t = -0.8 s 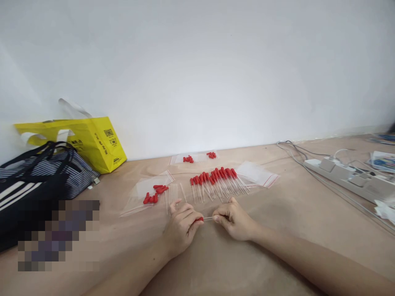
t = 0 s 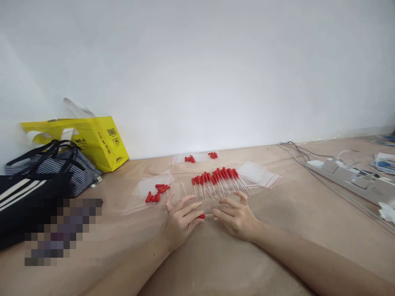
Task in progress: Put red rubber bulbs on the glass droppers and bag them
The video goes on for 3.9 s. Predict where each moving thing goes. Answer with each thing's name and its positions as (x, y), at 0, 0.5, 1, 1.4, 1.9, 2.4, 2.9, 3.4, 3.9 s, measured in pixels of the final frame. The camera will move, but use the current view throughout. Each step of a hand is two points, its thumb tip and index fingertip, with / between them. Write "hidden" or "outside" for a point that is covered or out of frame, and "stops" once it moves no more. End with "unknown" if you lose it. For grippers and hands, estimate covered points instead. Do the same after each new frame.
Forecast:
red rubber bulb: (201, 216) (201, 220) (197, 214) (195, 186) (193, 180) (191, 178) hidden hidden hidden
clear glass dropper tube: (211, 216) (211, 219) (208, 214) (202, 195) hidden hidden hidden hidden hidden
bunch of red rubber bulbs: (155, 196) (155, 196) (155, 196) (155, 196) (156, 195) (157, 193) (177, 192) (173, 195) (173, 195)
left hand: (203, 217)/(205, 215) (205, 219)/(205, 222) (201, 215)/(201, 218) (179, 200)/(176, 187) (157, 194)/(157, 191) (161, 192)/(160, 186) (181, 195)/(184, 191) (171, 182)/(171, 179) (169, 179)/(170, 179)
right hand: (217, 215)/(215, 215) (215, 217)/(215, 220) (213, 216)/(211, 216) (206, 199)/(203, 197) (194, 192)/(195, 190) (194, 193)/(194, 193) (188, 193)/(193, 193) (173, 212)/(177, 208) (188, 209)/(187, 206)

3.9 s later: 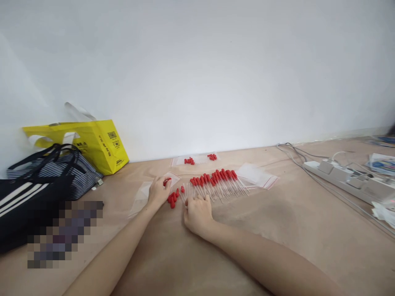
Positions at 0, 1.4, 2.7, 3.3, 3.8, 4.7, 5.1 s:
red rubber bulb: (167, 181) (191, 212) (200, 218) (195, 217) (197, 220) hidden hidden
clear glass dropper tube: (185, 203) (209, 208) (208, 218) (206, 215) (206, 218) hidden hidden
left hand: (169, 181)/(170, 181) (192, 213)/(196, 211) (199, 218)/(203, 221) (197, 217)/(198, 215) (197, 220)/(200, 217) (185, 190)/(184, 189) (184, 188)/(184, 189)
right hand: (188, 211)/(187, 208) (216, 208)/(211, 207) (214, 218)/(205, 219) (210, 216)/(206, 214) (209, 217)/(209, 218) (212, 184)/(211, 184) (194, 195)/(197, 195)

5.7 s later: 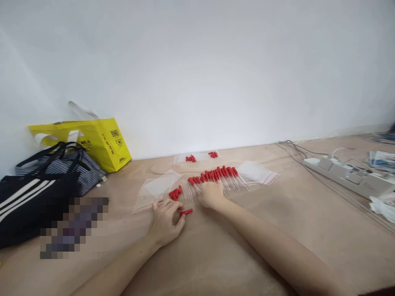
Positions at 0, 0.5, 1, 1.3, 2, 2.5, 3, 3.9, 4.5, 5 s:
red rubber bulb: (186, 212) (185, 212) (185, 212) (185, 212) (186, 211) (185, 207) (198, 207) (201, 211) (202, 211) (203, 215)
clear glass dropper tube: hidden hidden hidden hidden hidden (197, 194) (210, 206) (208, 211) (211, 210) (211, 214)
left hand: (181, 214)/(183, 212) (191, 189)/(193, 193) (195, 180)/(197, 184) (192, 181)/(196, 180) (185, 215)/(186, 211) (187, 209)/(189, 210) (197, 208)/(201, 207) (202, 212)/(204, 215) (202, 212)/(206, 208) (204, 214)/(208, 215)
right hand: (202, 196)/(203, 195) (208, 199)/(209, 199) (209, 198)/(209, 199) (210, 198)/(210, 198) (193, 194)/(198, 195) (201, 190)/(203, 191) (220, 208)/(211, 207) (221, 212)/(212, 215) (218, 209)/(213, 209) (218, 213)/(213, 215)

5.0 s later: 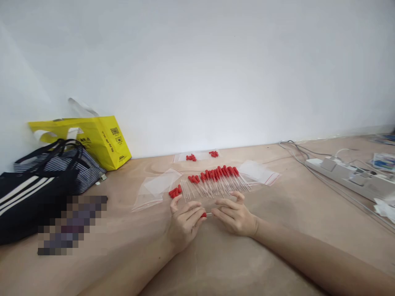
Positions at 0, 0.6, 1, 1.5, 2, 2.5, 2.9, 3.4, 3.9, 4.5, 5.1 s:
red rubber bulb: (203, 215) (195, 207) (207, 181) hidden hidden hidden hidden hidden hidden hidden hidden
clear glass dropper tube: (211, 214) (207, 206) hidden hidden hidden hidden hidden hidden hidden hidden hidden
red rubber bulb: hidden hidden hidden hidden (168, 196) (183, 206) (196, 212) (199, 211) (200, 211) (201, 203) (200, 205)
clear glass dropper tube: hidden hidden hidden hidden hidden hidden (217, 207) (215, 210) (214, 213) (215, 200) (210, 207)
left hand: (204, 215)/(209, 216) (197, 207)/(197, 200) (180, 199)/(175, 188) (181, 199)/(174, 194) (173, 197)/(172, 193) (182, 209)/(185, 208) (197, 214)/(200, 213) (202, 214)/(203, 210) (200, 212)/(202, 211) (199, 205)/(204, 204) (200, 206)/(203, 209)
right hand: (219, 214)/(213, 215) (219, 204)/(212, 203) (208, 186)/(207, 187) (203, 186)/(205, 186) (193, 191)/(195, 192) (198, 191)/(199, 190) (228, 206)/(232, 207) (220, 213)/(224, 206) (220, 211)/(223, 209) (221, 201)/(218, 203) (217, 209)/(213, 210)

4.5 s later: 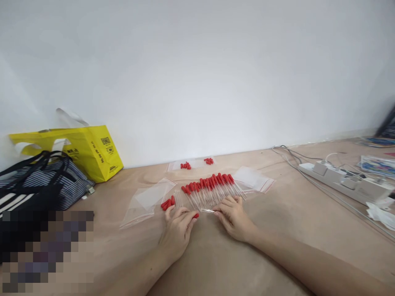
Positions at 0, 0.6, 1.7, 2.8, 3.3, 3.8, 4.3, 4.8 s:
red rubber bulb: (196, 215) (194, 219) (193, 226) (190, 223) (201, 187) hidden hidden hidden
clear glass dropper tube: (210, 211) (204, 220) (203, 225) (202, 223) hidden hidden hidden hidden
red rubber bulb: hidden hidden hidden hidden hidden hidden (163, 207) (195, 228)
left hand: (194, 218)/(199, 217) (194, 220)/(197, 223) (199, 229)/(200, 226) (192, 226)/(192, 219) (166, 212)/(168, 203) (171, 207)/(166, 206) (167, 203)/(166, 206) (191, 228)/(194, 229)
right hand: (217, 213)/(213, 215) (212, 222)/(208, 223) (210, 224)/(207, 226) (210, 224)/(204, 222) (201, 193)/(201, 192) (181, 198)/(185, 198) (179, 195)/(184, 196) (222, 220)/(219, 222)

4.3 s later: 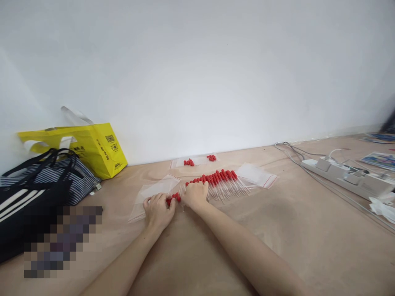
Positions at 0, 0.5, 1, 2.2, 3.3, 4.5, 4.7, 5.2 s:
red rubber bulb: (169, 201) (201, 221) (202, 218) (200, 219) (197, 222) (199, 222) (198, 220) (211, 182)
clear glass dropper tube: hidden (219, 215) (216, 217) (209, 219) (211, 219) (210, 220) (210, 219) hidden
left hand: (172, 198)/(172, 201) (197, 222)/(199, 222) (203, 218)/(206, 218) (201, 218)/(204, 221) (203, 222)/(202, 225) (201, 222)/(200, 226) (200, 222)/(201, 222) (175, 202)/(175, 198)
right hand: (183, 190)/(188, 192) (227, 213)/(224, 215) (220, 219)/(221, 215) (216, 220)/(212, 222) (219, 218)/(218, 223) (217, 219)/(217, 222) (217, 221)/(217, 222) (212, 185)/(213, 192)

